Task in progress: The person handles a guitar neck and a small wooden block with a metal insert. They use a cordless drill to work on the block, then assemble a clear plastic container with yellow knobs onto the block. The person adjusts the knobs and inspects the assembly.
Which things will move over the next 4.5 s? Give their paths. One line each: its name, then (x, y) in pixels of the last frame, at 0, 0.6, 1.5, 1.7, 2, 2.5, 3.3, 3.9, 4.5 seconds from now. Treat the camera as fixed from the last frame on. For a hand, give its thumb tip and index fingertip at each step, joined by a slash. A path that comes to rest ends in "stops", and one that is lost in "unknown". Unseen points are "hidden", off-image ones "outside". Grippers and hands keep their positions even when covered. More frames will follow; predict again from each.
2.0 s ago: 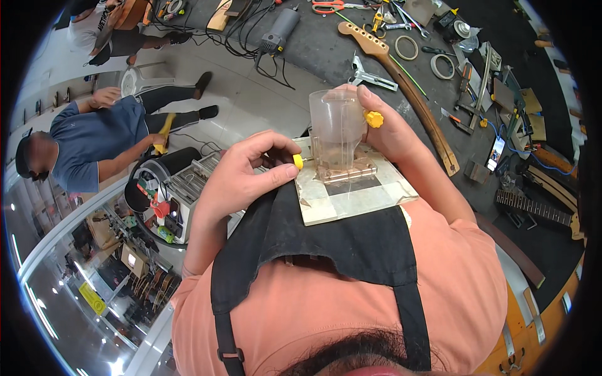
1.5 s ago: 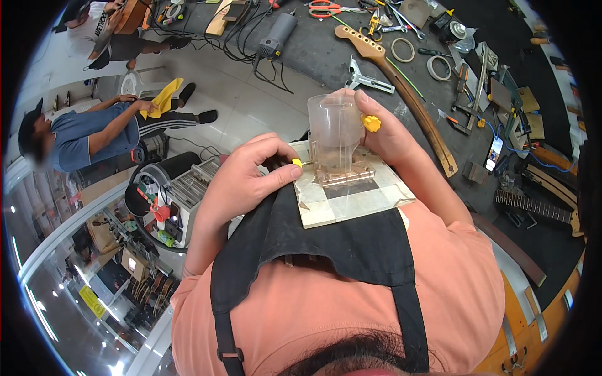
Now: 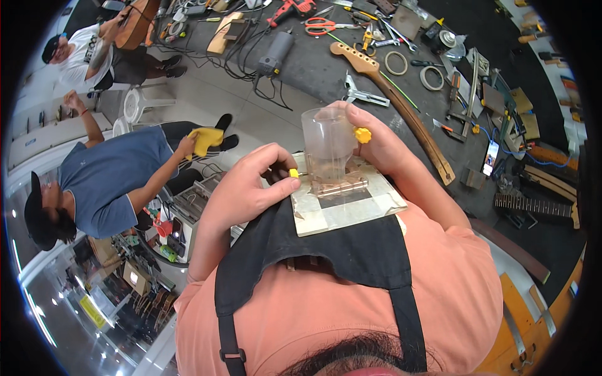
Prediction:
clear plastic router base with square taped plate: (337, 177) (330, 182) (335, 189) (332, 191) (326, 196) (323, 202) (294, 209) (318, 164) (367, 121)
yellow knob screw: (293, 174) (288, 179) (294, 189) (290, 187) (286, 193) (284, 192) (259, 201) (279, 161) hidden
left hand: (297, 183)/(293, 172) (290, 188)/(286, 175) (293, 183)/(290, 173) (290, 180)/(287, 170) (285, 193)/(278, 172) (282, 196)/(277, 177) (257, 200)/(257, 183) (282, 154)/(279, 147) (327, 119)/(315, 110)
right hand: (348, 103)/(320, 116) (339, 111)/(310, 123) (353, 116)/(323, 125) (350, 119)/(320, 129) (343, 124)/(315, 133) (343, 133)/(315, 139) (310, 149)/(291, 151) (335, 94)/(310, 105) (373, 51)/(347, 65)

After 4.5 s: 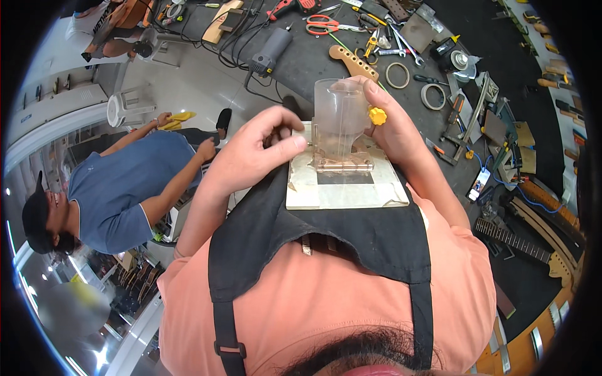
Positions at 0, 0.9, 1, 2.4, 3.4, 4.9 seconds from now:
clear plastic router base with square taped plate: (343, 156) (352, 157) (352, 156) (315, 127) (287, 80) (287, 94)
metal router edge guide: (351, 102) (351, 102) (351, 102) (351, 102) (351, 102) (371, 68)
light wooden guitar neck: (359, 68) (359, 68) (359, 68) (359, 68) (377, 94) (405, 116)
left hand: (303, 149)/(294, 134) (316, 138)/(305, 129) (316, 136)/(307, 129) (263, 156)/(281, 122) (262, 93)/(259, 72) (261, 105)/(259, 85)
right hand: (364, 81)/(335, 89) (376, 79)/(345, 89) (376, 81)/(346, 90) (317, 81)/(297, 104) (379, 106)/(387, 92) (376, 81)/(385, 72)

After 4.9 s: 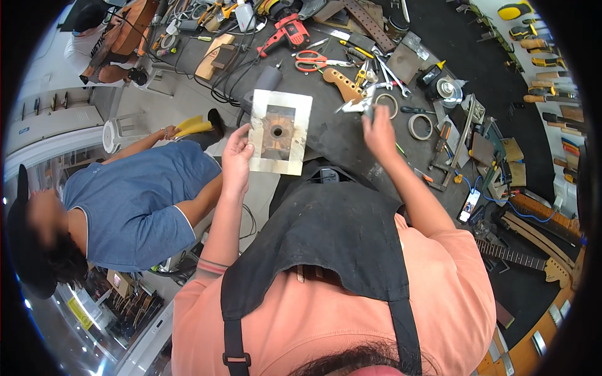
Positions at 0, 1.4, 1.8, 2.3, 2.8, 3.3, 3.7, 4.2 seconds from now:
clear plastic router base with square taped plate: (278, 133) (323, 108) stops
metal router edge guide: (359, 104) (378, 70) stops
left hand: (254, 145)/(252, 124) (358, 222)/(377, 217) (285, 327)/(296, 324) (283, 331)/(289, 327) (294, 312)/(294, 308) (284, 318)/(289, 328) (277, 302)/(282, 310) (266, 224)/(272, 211)
right hand: (365, 117)/(374, 107) (298, 159)/(298, 148) (225, 191)/(225, 178) (225, 225)/(223, 210) (234, 246)/(229, 232) (264, 254)/(261, 238) (263, 264)/(259, 247) (338, 233)/(336, 232)

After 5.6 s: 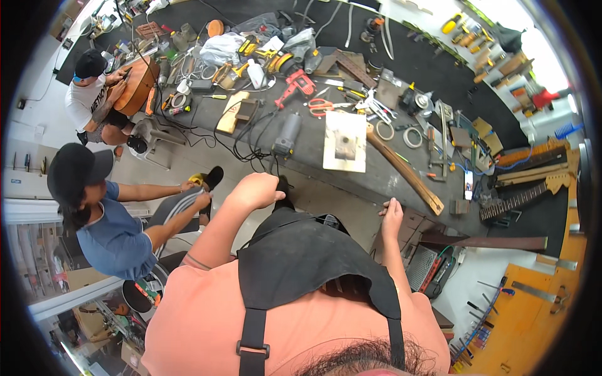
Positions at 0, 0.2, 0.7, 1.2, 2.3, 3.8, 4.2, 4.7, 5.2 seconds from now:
yellow and black cordless drill: (257, 51) (257, 51) (255, 51) (264, 45) (199, 112) (357, 100) (371, 96) (331, 143) (244, 275)
thin metal drill bit: hidden hidden hidden hidden hidden (391, 71) (408, 61) (391, 77) (285, 182)
left hand: (282, 198)/(271, 188) (273, 173)/(266, 164) (265, 69)/(271, 63) (268, 57)/(275, 52) (202, 108)/(203, 101) (346, 130)/(345, 121) (358, 131)/(359, 131) (332, 168)/(339, 150) (280, 252)/(276, 239)
right hand: (395, 199)/(385, 206) (379, 172)/(372, 180) (336, 160)/(345, 142) (347, 173)/(359, 158) (440, 68)/(441, 69) (398, 67)/(394, 64) (414, 58)/(408, 54) (400, 74)/(389, 69) (292, 171)/(279, 180)

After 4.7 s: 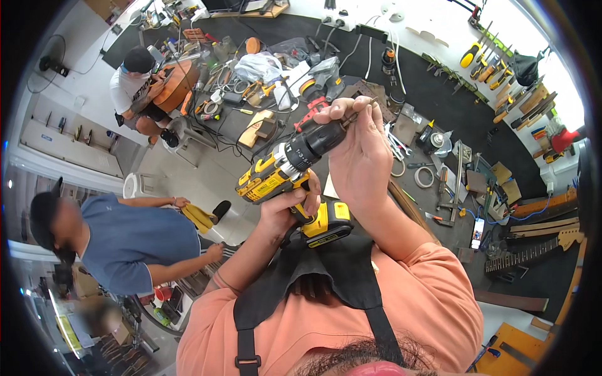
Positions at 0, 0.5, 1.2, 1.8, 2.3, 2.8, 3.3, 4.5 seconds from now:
yellow and black cordless drill: (284, 171) (231, 251) (238, 280) (255, 279) (265, 276) (258, 285) (255, 289) (275, 228)
thin metal drill bit: (359, 112) (243, 197) (235, 235) hidden hidden (295, 196) (280, 194) (320, 188)
left hand: (300, 194)/(314, 178) (251, 258)/(251, 246) (254, 281)/(221, 257) (270, 268)/(245, 250) (271, 265)/(258, 245) (248, 246)/(268, 243) (245, 254)/(265, 245) (280, 237)/(276, 211)
right hand: (371, 109)/(355, 104) (249, 189)/(237, 194) (237, 223)/(222, 231) (265, 211)/(255, 225) (267, 202)/(263, 216) (246, 241)/(245, 235) (230, 242)/(221, 233) (319, 192)/(303, 186)

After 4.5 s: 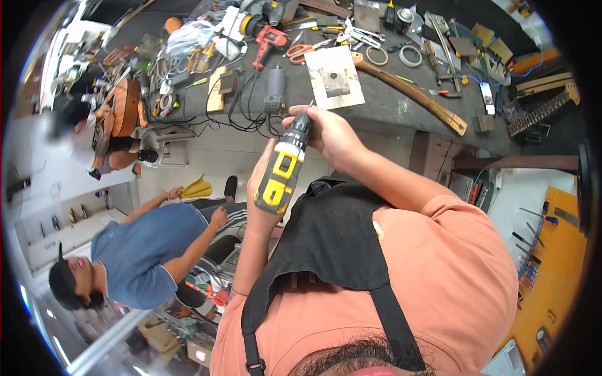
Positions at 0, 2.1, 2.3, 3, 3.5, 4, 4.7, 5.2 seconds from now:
clear plastic router base with square taped plate: (334, 77) (337, 73) (339, 70) (337, 64) (343, 58) (346, 60) (346, 68) (346, 68)
yellow and black cordless drill: (284, 169) (300, 60) (299, 59) (296, 58) (318, 58) (325, 56) (330, 53) (330, 51)
thin metal drill bit: (311, 103) hidden hidden (332, 58) hidden hidden hidden hidden
left hand: (295, 177)/(276, 150) (302, 74)/(309, 51) (303, 72)/(308, 51) (301, 70)/(305, 50) (319, 68)/(327, 47) (324, 62)/(336, 47) (328, 55)/(341, 45) (330, 56)/(342, 44)
right hand: (312, 108)/(291, 110) (314, 79)/(303, 81) (314, 79)/(305, 84) (327, 80)/(332, 79) (341, 73)/(329, 76) (331, 79)/(326, 77) (321, 90)/(322, 83) (321, 91)/(322, 85)

